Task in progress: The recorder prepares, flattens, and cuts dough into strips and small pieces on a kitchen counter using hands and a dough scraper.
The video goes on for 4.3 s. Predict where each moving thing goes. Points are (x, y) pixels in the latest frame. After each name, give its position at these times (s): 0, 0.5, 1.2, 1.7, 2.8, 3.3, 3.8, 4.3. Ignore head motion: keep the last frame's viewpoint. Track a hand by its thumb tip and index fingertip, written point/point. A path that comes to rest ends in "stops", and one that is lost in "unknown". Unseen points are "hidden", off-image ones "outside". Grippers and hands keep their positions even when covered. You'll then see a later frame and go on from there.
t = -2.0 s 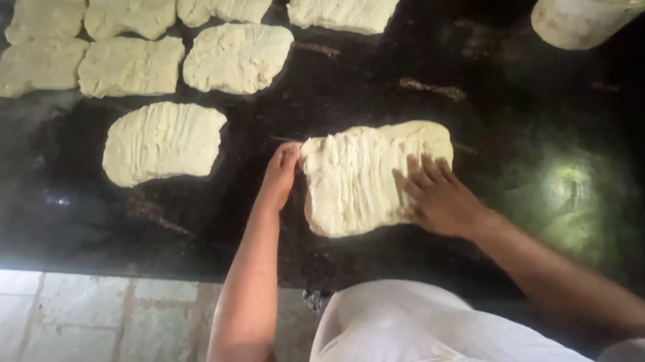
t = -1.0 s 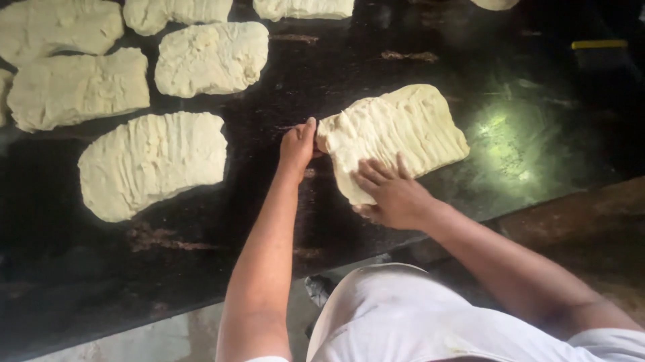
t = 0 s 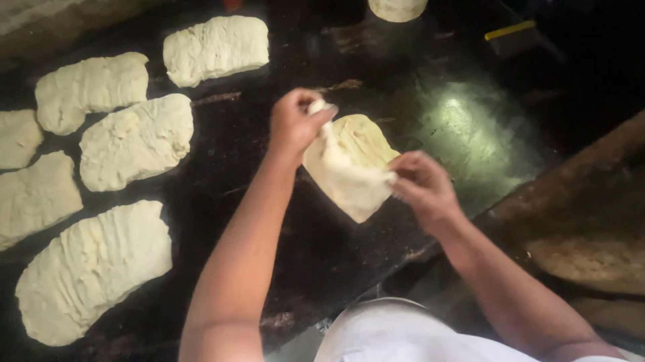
pale yellow dough slab: (353, 166) (368, 164) (397, 168) (341, 28) (335, 56) (316, 39) (314, 52) (317, 58)
left hand: (334, 111)/(322, 101) (359, 135)/(366, 104) (347, 181)/(363, 147) (310, 79)/(316, 54) (304, 4)/(287, 18) (320, 62)/(311, 47) (330, 84)/(308, 67) (308, 117)/(309, 75)
right hand: (390, 182)/(393, 169) (411, 166)/(415, 157) (441, 154)/(440, 127) (398, 40)/(389, 27) (321, 37)/(317, 24) (340, 63)/(332, 46) (345, 80)/(329, 61) (350, 101)/(332, 66)

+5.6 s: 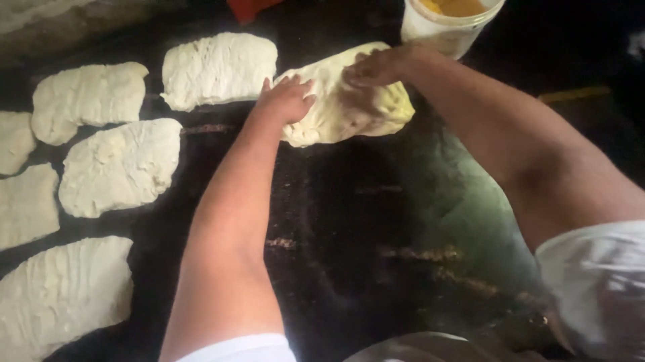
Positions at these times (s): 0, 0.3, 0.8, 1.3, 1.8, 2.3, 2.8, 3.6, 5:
pale yellow dough slab: (343, 97) (331, 97) (339, 113) (345, 106) (319, 100) stops
left hand: (317, 99)/(316, 78) (305, 140)/(305, 118) (296, 156)/(295, 150) (300, 140)/(285, 90) (228, 266)/(204, 241) outside (183, 358)/(149, 357) (184, 349)/(147, 349) (210, 317)/(180, 300)
right hand: (351, 83)/(347, 73) (365, 115)/(350, 108) (328, 62)/(331, 70) (387, 66)/(383, 50) (425, 57)/(440, 21) (452, 27)/outside (421, 36)/outside (300, 188)/(302, 148) (339, 259)/(327, 220)

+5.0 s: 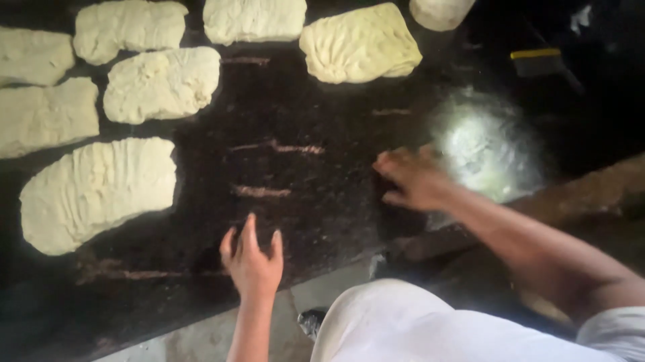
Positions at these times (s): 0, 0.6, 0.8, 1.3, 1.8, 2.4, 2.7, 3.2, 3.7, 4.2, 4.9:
pale yellow dough slab: (361, 44) (394, 35) (401, 29) outside (417, 153) (388, 166) (388, 166) (398, 153) (384, 150) (395, 164) (395, 174)
left hand: (276, 235)/(251, 216) (362, 68)/(320, 52) (377, 57)/(334, 40) outside (395, 186)/(354, 167) (331, 214)/(302, 196) (292, 247)/(263, 227) (282, 265)/(254, 247) (298, 234)/(274, 212) (389, 111)/(364, 70) (405, 131)/(388, 111)
right hand: (388, 198)/(379, 164) (432, 61)/(444, 33) (434, 56)/(453, 19) outside (474, 162)/(478, 123) (410, 127)/(415, 85) (377, 117)/(376, 81) (358, 127)/(358, 94) (338, 135)/(331, 118) (338, 139)/(330, 99) (400, 142)/(394, 108)

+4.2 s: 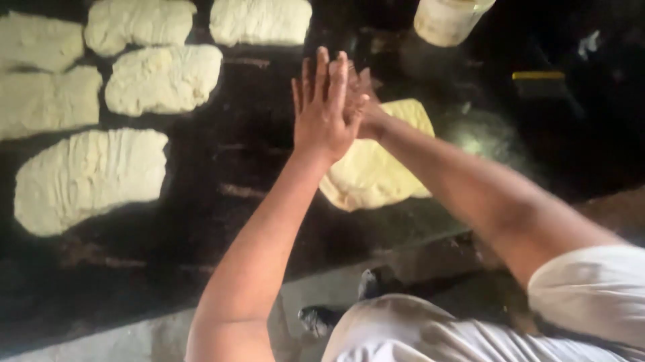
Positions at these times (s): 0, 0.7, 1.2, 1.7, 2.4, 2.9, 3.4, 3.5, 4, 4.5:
pale yellow dough slab: (375, 156) (379, 167) (386, 154) (385, 153) (390, 141) (390, 140) (384, 147) (387, 144) (382, 152) (382, 178)
left hand: (366, 99)/(343, 55) (391, 123)/(377, 102) (369, 177)/(362, 147) (375, 197)/(343, 195) (348, 178)/(327, 160) (356, 188)/(335, 176) (357, 193)/(335, 181) (356, 190)/(335, 179) (336, 202)/(311, 181) (324, 147)/(306, 127)
right hand: (322, 127)/(315, 85) (387, 134)/(384, 100) (406, 166)/(399, 139) (437, 177)/(449, 178) (448, 160)/(462, 144) (443, 139)/(462, 89) (391, 129)/(397, 90) (372, 162)/(372, 128) (344, 178)/(340, 173) (374, 110)/(378, 85)

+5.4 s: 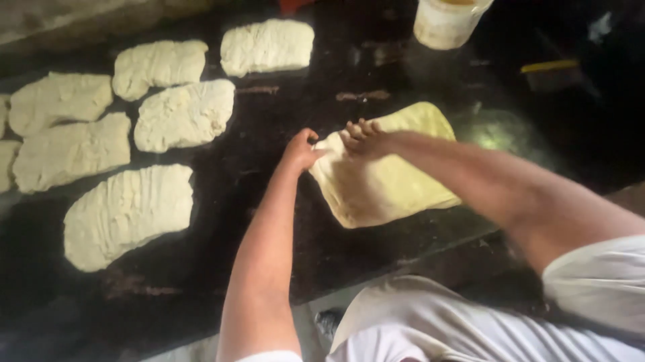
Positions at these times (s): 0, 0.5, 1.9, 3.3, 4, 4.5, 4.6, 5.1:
pale yellow dough slab: (386, 167) (384, 165) (379, 164) (375, 140) (387, 131) (390, 129) (391, 137) (385, 150)
left hand: (323, 155)/(314, 140) (288, 166)/(273, 150) (382, 108)/(364, 80) (340, 187)/(354, 173) (381, 208)/(380, 168) (384, 216)/(378, 177) (377, 205)/(373, 172) (372, 199)/(360, 178)
right hand: (346, 157)/(342, 135) (314, 149)/(310, 125) (368, 123)/(367, 117) (445, 137)/(424, 135) (423, 175)/(414, 140) (403, 197)/(396, 160) (400, 183)/(387, 159) (380, 117)/(379, 113)

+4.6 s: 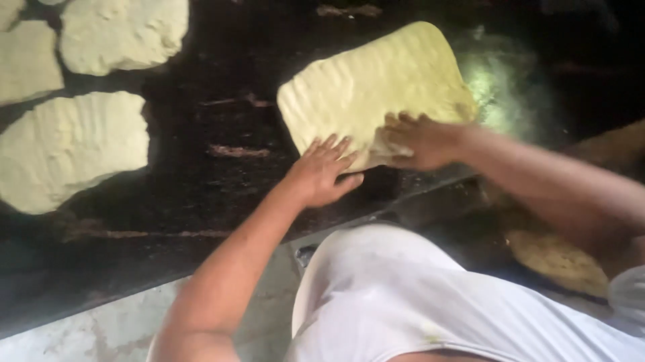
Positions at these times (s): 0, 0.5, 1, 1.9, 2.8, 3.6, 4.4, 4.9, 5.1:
pale yellow dough slab: (376, 99) (367, 114) (375, 112) (386, 133) (373, 124) (375, 117) (373, 115) (372, 105) (372, 95)
left hand: (356, 180)/(353, 140) (350, 173)/(338, 147) (338, 115)/(324, 92) (347, 102)/(340, 83) (365, 93)/(359, 55) (371, 90)/(367, 55) (326, 90)/(322, 56) (334, 122)/(322, 88) (333, 150)/(328, 117)
right hand: (383, 154)/(371, 123) (363, 73)/(363, 65) (395, 70)/(402, 19) (374, 107)/(373, 66) (367, 86)/(364, 53) (410, 53)/(411, 29) (405, 63)/(404, 32) (421, 91)/(420, 56) (429, 122)/(429, 88)

